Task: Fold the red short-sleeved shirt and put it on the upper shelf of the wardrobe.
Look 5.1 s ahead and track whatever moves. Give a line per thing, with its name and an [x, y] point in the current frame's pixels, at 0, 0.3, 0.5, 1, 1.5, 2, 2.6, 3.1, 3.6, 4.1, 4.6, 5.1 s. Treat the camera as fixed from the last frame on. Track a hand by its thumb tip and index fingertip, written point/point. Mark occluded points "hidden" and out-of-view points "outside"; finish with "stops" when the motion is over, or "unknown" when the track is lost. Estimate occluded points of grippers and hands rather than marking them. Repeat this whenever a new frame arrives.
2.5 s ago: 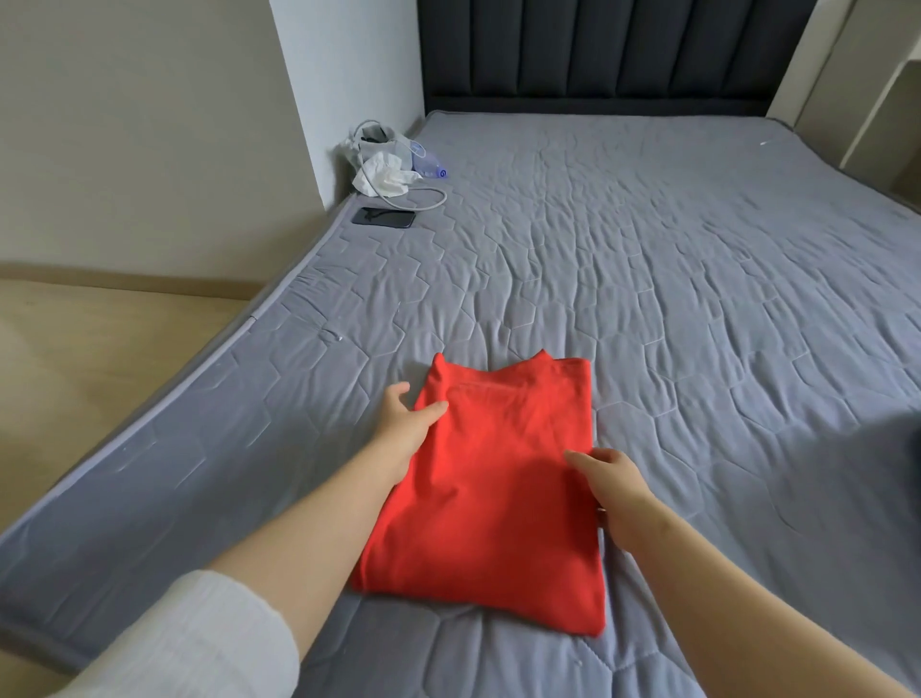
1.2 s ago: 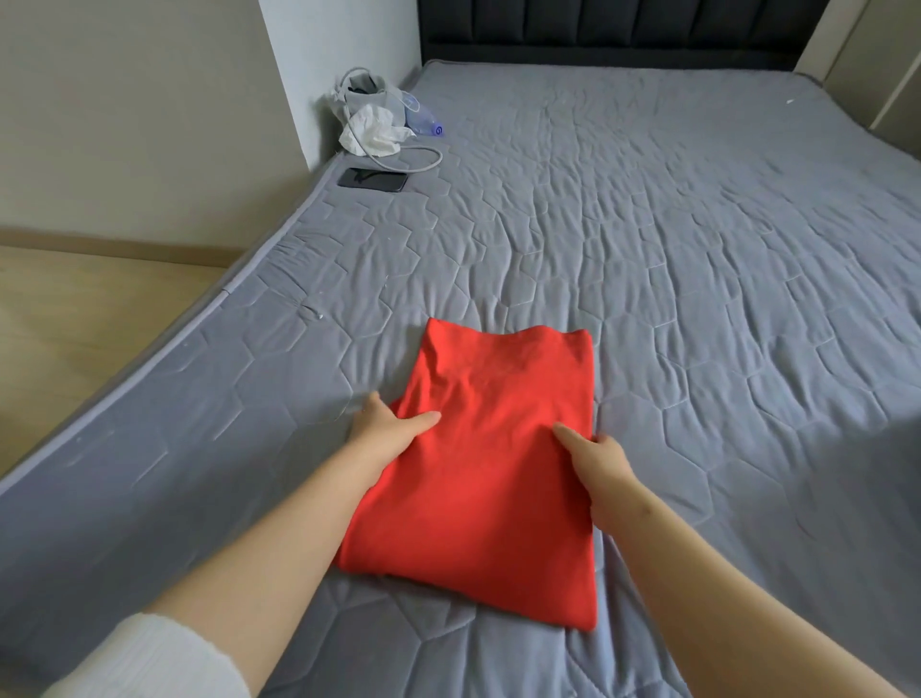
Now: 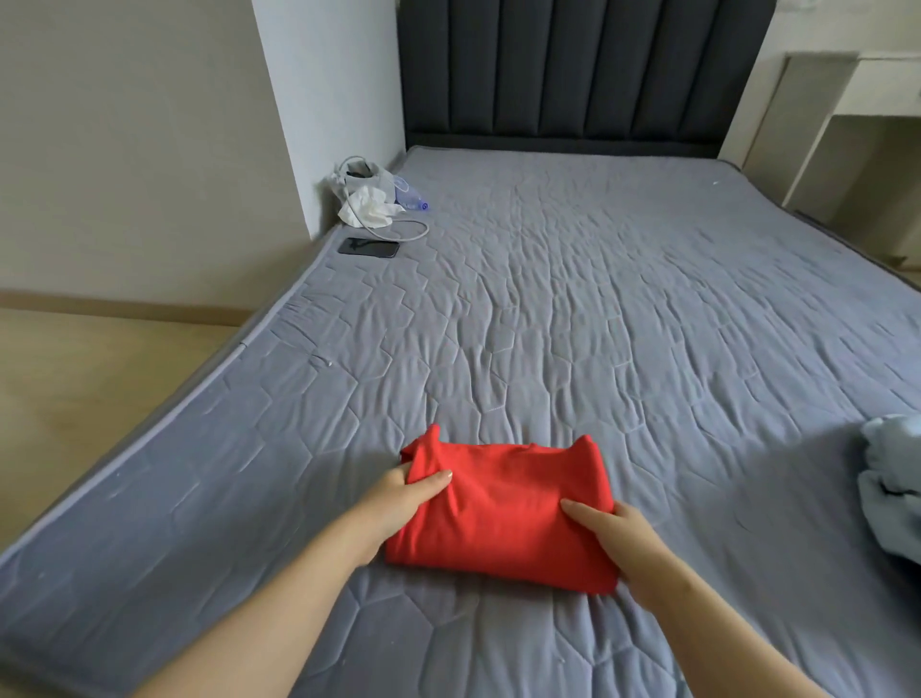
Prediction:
red short-sleeved shirt: [504, 514] [499, 505] [495, 504] [489, 522] [497, 517] [509, 517] [502, 184] outside hidden hidden hidden hidden
left hand: [451, 473]/[453, 467] [428, 474]/[418, 448] [432, 454]/[428, 407] [473, 496]/[460, 452] [466, 487]/[390, 446] [466, 481]/[442, 473] [336, 72]/[321, 146] unknown
right hand: [558, 503]/[564, 503] [562, 475]/[576, 464] [566, 466]/[569, 414] [494, 493]/[502, 453] [538, 491]/[581, 465] [552, 508]/[556, 503] [635, 65]/[661, 65] outside unknown

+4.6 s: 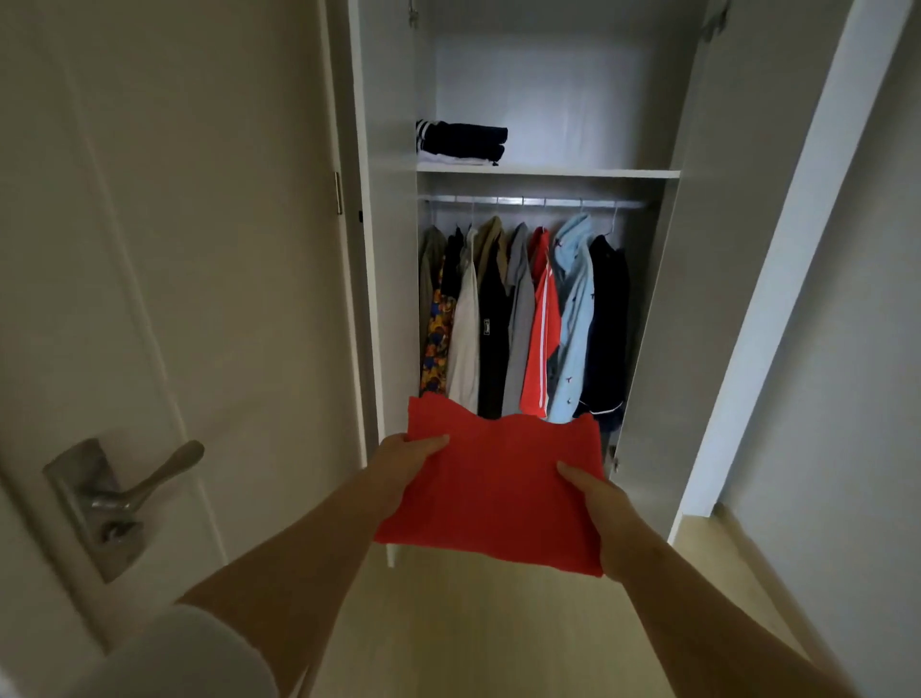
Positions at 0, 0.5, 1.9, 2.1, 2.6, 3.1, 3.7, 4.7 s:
red short-sleeved shirt: [497, 486] [523, 321] [541, 150] [556, 156] [551, 157] [553, 161] [512, 160] [523, 162]
left hand: [453, 434]/[445, 441] [494, 284]/[490, 293] [507, 126]/[505, 127] [512, 127]/[508, 126] [505, 141]/[498, 145] [503, 137]/[498, 139] [487, 132]/[485, 135] [529, 247]/[530, 245]
right hand: [551, 462]/[551, 467] [554, 299]/[555, 311] [570, 143]/[562, 139] [568, 150]/[569, 146] [564, 138]/[585, 116] [551, 144]/[557, 139] [508, 153]/[514, 155] [545, 250]/[545, 244]

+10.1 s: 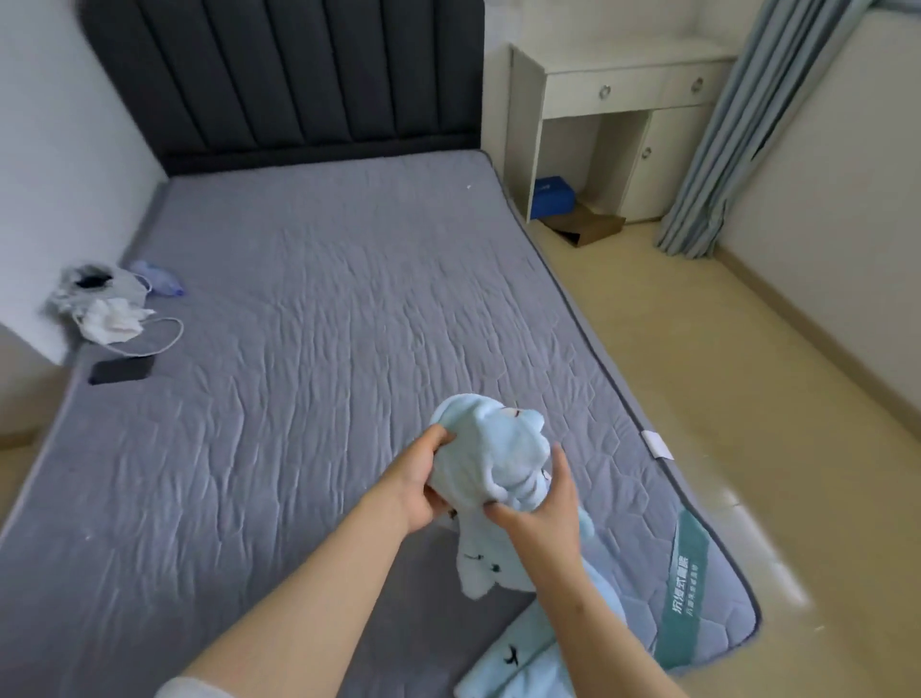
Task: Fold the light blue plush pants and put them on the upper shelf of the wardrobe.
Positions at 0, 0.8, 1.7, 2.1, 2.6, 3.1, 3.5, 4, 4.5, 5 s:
light blue plush pants: [504, 518] [267, 374] outside [7, 279] outside [80, 273] [25, 233] [34, 260] outside outside
left hand: [458, 432]/[477, 445] outside/[63, 116] unknown
right hand: [482, 502]/[535, 437] [288, 200]/[310, 204] unknown

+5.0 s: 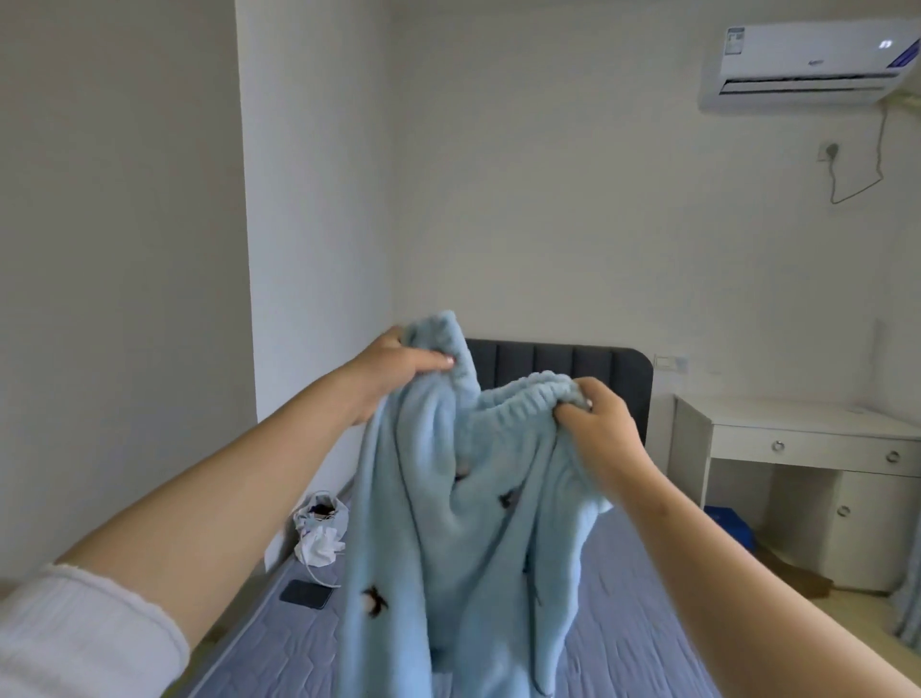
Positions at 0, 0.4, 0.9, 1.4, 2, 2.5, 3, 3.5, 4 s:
light blue plush pants: [468, 533] [489, 569] [499, 545] [483, 548] [485, 558] [491, 572] [471, 569] [501, 561] [517, 545]
left hand: [455, 357]/[455, 343] [525, 462]/[538, 406] [461, 419]/[454, 404] [456, 404]/[445, 418] [490, 416]/[505, 422] [500, 448]/[511, 374] [440, 413]/[469, 409] [446, 399]/[456, 356] [470, 435]/[472, 407]
right hand: [559, 407]/[552, 400] [515, 401]/[498, 392] [595, 371]/[584, 375] [552, 421]/[555, 435] [530, 421]/[529, 420] [528, 399]/[525, 388] [516, 447]/[519, 434] [515, 425]/[525, 382] [548, 375]/[538, 382]

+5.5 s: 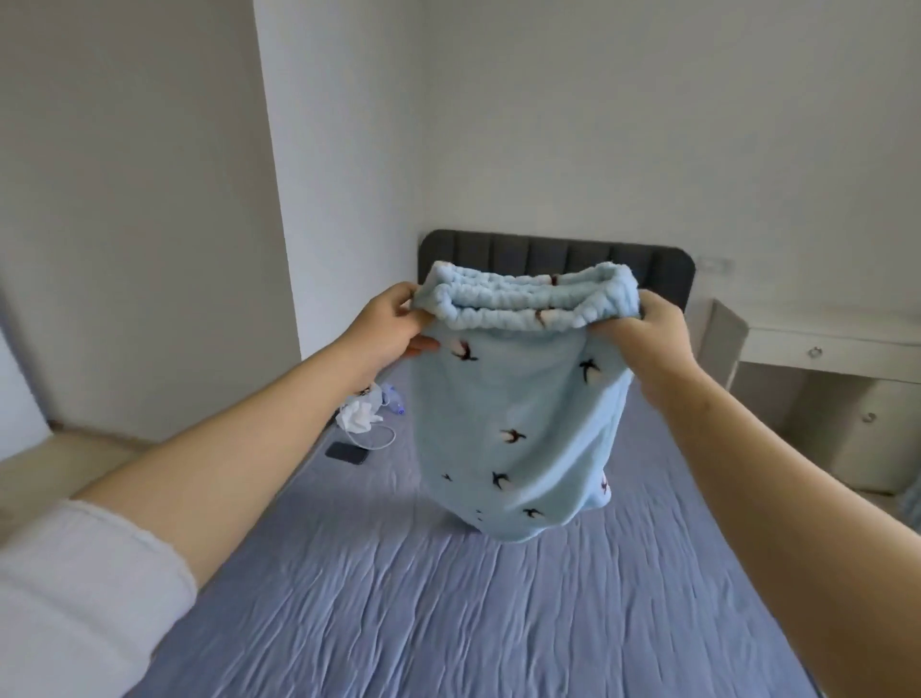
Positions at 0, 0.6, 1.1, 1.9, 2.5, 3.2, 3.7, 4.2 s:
light blue plush pants: [518, 417] [473, 662] [496, 586] [483, 604] [478, 638] [454, 674] [457, 680] [446, 694]
left hand: [436, 306]/[440, 300] [407, 570]/[411, 570] [461, 483]/[458, 466] [445, 595]/[442, 586] [429, 678]/[409, 651] outside outside outside
right hand: [592, 320]/[596, 313] [545, 633]/[546, 609] [556, 510]/[559, 496] [525, 632]/[540, 619] outside outside outside outside

